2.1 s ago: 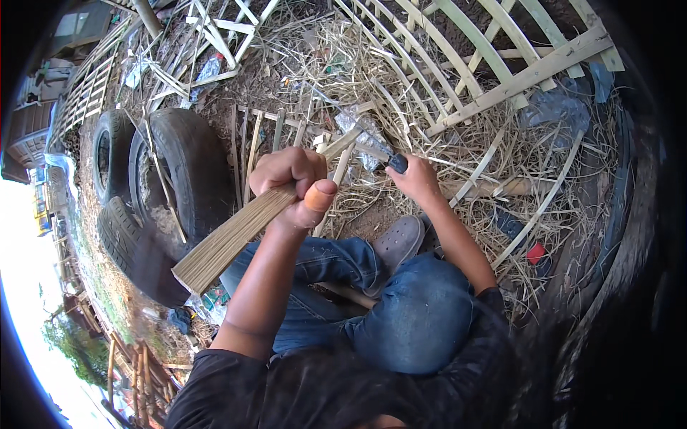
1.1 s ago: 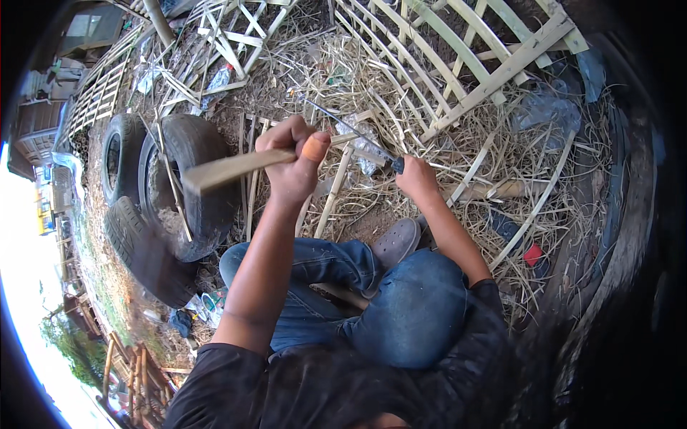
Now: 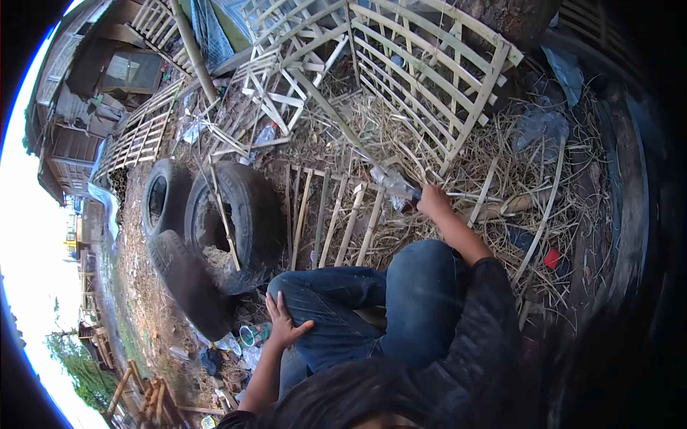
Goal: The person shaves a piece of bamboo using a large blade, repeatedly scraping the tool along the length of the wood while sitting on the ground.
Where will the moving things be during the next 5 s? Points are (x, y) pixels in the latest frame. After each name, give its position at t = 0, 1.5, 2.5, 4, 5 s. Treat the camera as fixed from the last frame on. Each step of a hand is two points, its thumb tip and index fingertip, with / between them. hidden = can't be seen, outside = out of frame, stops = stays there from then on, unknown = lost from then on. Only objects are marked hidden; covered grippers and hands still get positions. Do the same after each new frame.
machete with dark handle: (395, 184) (429, 209) (330, 131) (588, 153) (384, 286)
flat bamboo strip: (333, 115) (316, 134) (261, 277) (415, 298) (455, 282)
left hand: (312, 324)/(274, 292) (314, 140)/(321, 149) (223, 298)/(273, 303) (337, 332)/(316, 321) (411, 329)/(390, 322)
right hand: (416, 199)/(421, 194) (470, 250)/(474, 245) (419, 272)/(430, 249) (563, 256)/(572, 254) (449, 325)/(480, 298)

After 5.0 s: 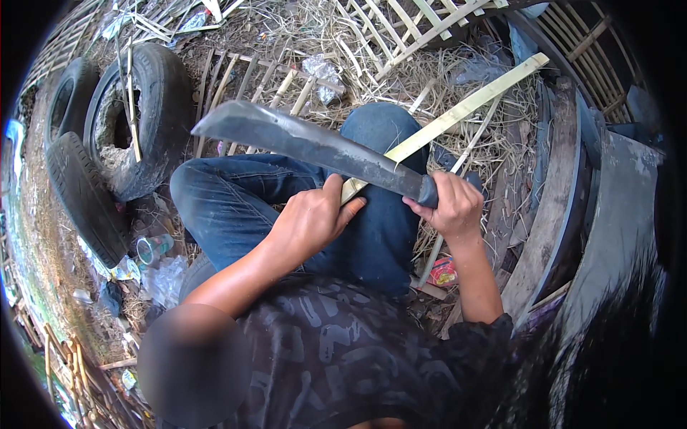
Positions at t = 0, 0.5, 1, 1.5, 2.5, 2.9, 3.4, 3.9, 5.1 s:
machete with dark handle: (327, 151) (431, 86) (513, 71) (594, 115) (375, 97) (326, 140) (386, 108) (586, 114) (332, 134)
flat bamboo strip: (438, 127) (436, 127) (446, 126) (458, 124) (439, 143) (446, 122) (438, 126) (434, 130) (439, 117)
left hand: (359, 202)/(333, 194) (354, 202)/(329, 196) (363, 207)/(334, 194) (364, 203)/(333, 192) (358, 219)/(340, 215) (361, 205)/(349, 189) (363, 207)/(342, 199) (342, 210)/(326, 209) (359, 200)/(328, 185)
right hand: (402, 201)/(435, 175) (483, 160)/(506, 158) (518, 151)/(539, 157) (567, 156)/(575, 167) (426, 189)/(451, 177) (394, 208)/(431, 181) (450, 167)/(484, 159) (574, 156)/(583, 170) (400, 196)/(436, 177)

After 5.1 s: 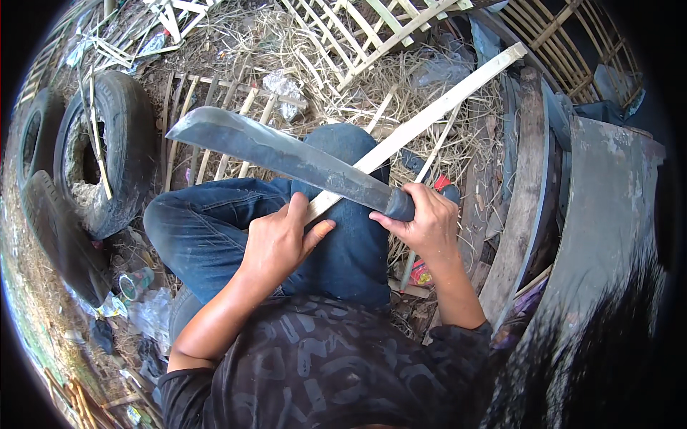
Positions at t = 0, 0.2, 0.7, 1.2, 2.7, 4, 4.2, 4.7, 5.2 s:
machete with dark handle: (298, 161) (291, 164) (512, 63) (334, 132) (273, 176) (350, 81) (358, 83) (453, 104) (506, 108)
flat bamboo strip: (406, 133) (407, 131) (398, 143) (400, 135) (396, 139) (235, 120) (204, 141) (263, 166) (332, 159)
left hand: (332, 224)/(300, 213) (339, 232)/(302, 211) (329, 238)/(291, 222) (331, 237)/(293, 222) (329, 232)/(294, 219) (254, 179)/(303, 195) (254, 179)/(301, 197) (244, 200)/(235, 145) (285, 229)/(253, 212)
right hand: (373, 216)/(407, 193) (373, 213)/(406, 185) (507, 132)/(518, 142) (407, 178)/(440, 158) (357, 225)/(391, 196) (347, 229)/(365, 209) (345, 231)/(357, 213) (421, 194)/(433, 178) (452, 176)/(455, 180)

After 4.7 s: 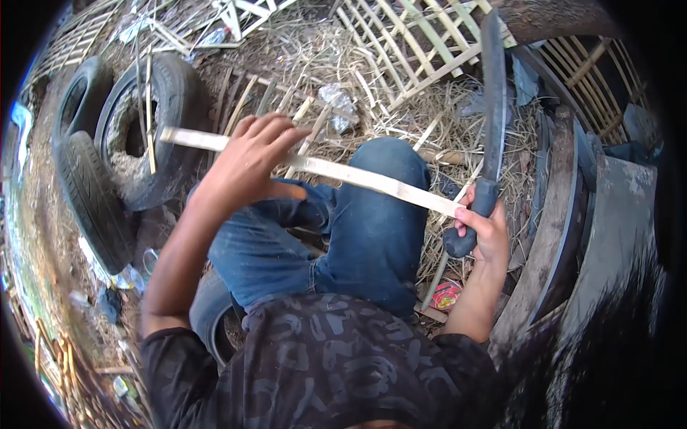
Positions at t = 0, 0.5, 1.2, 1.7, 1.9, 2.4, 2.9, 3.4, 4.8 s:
machete with dark handle: (494, 134) (538, 142) (490, 123) (505, 137) (419, 113) (393, 132) (350, 161) (361, 165) (425, 143)
flat bamboo strip: (322, 167) (385, 171) (376, 191) (384, 190) (385, 188) (371, 190) (378, 207) (370, 216) (379, 207)
left hand: (302, 193)/(303, 141) (336, 225)/(306, 207) (341, 238)/(307, 221) (354, 244)/(318, 232) (356, 239)/(324, 237) (345, 238)/(319, 226) (351, 253)/(325, 236) (350, 252)/(323, 236) (363, 240)/(329, 224)
right hand: (460, 211)/(471, 198) (487, 198)/(489, 204) (503, 191)/(514, 199) (487, 218)/(489, 222) (440, 220)/(458, 214) (425, 220)/(450, 214) (400, 236)/(428, 222) (418, 233)/(447, 222) (450, 221)/(472, 219)

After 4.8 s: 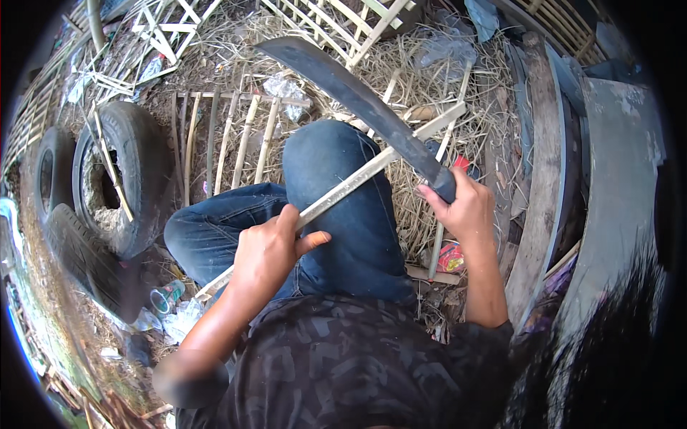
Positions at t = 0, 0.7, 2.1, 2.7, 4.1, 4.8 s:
machete with dark handle: (370, 110) (415, 86) (342, 116) (340, 131) (379, 90) (356, 123)
left hand: (325, 237)/(286, 230) (322, 237)/(283, 230) (316, 241)/(289, 234) (321, 237)/(295, 228) (349, 224)/(316, 216) (341, 224)/(309, 218)
right hand: (422, 189)/(447, 180) (442, 169)/(466, 171) (400, 217)/(424, 203) (408, 202)/(440, 186) (411, 215)/(427, 207) (421, 191)/(446, 183)

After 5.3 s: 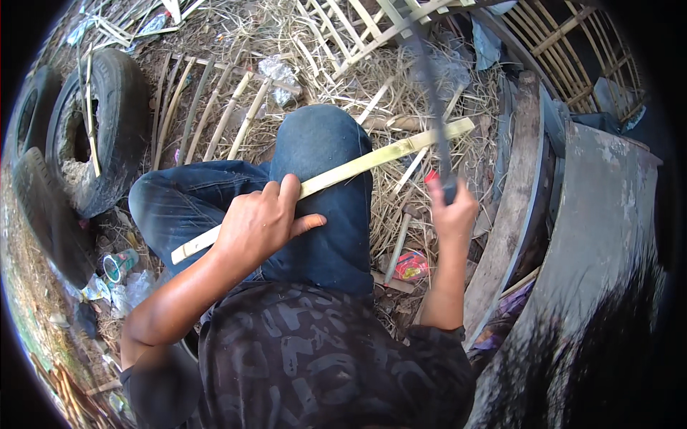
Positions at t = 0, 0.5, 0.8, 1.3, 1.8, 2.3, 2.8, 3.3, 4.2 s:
machete with dark handle: (435, 102) (473, 124) (403, 108) (305, 116) (365, 115) (348, 117) (359, 125) (380, 130) (344, 108)
left hand: (318, 219)/(284, 199) (313, 200)/(279, 190) (304, 205)/(274, 201) (311, 203)/(283, 200) (298, 201)/(280, 199) (303, 218)/(274, 202) (308, 213)/(279, 193) (316, 215)/(288, 197) (305, 205)/(284, 213)
right hand: (440, 181)/(448, 190) (450, 202)/(429, 205) (394, 198)/(397, 204) (347, 212)/(373, 203) (390, 197)/(417, 196) (384, 204)/(412, 200) (390, 208)/(414, 208) (390, 202)/(414, 211) (375, 190)/(407, 189)

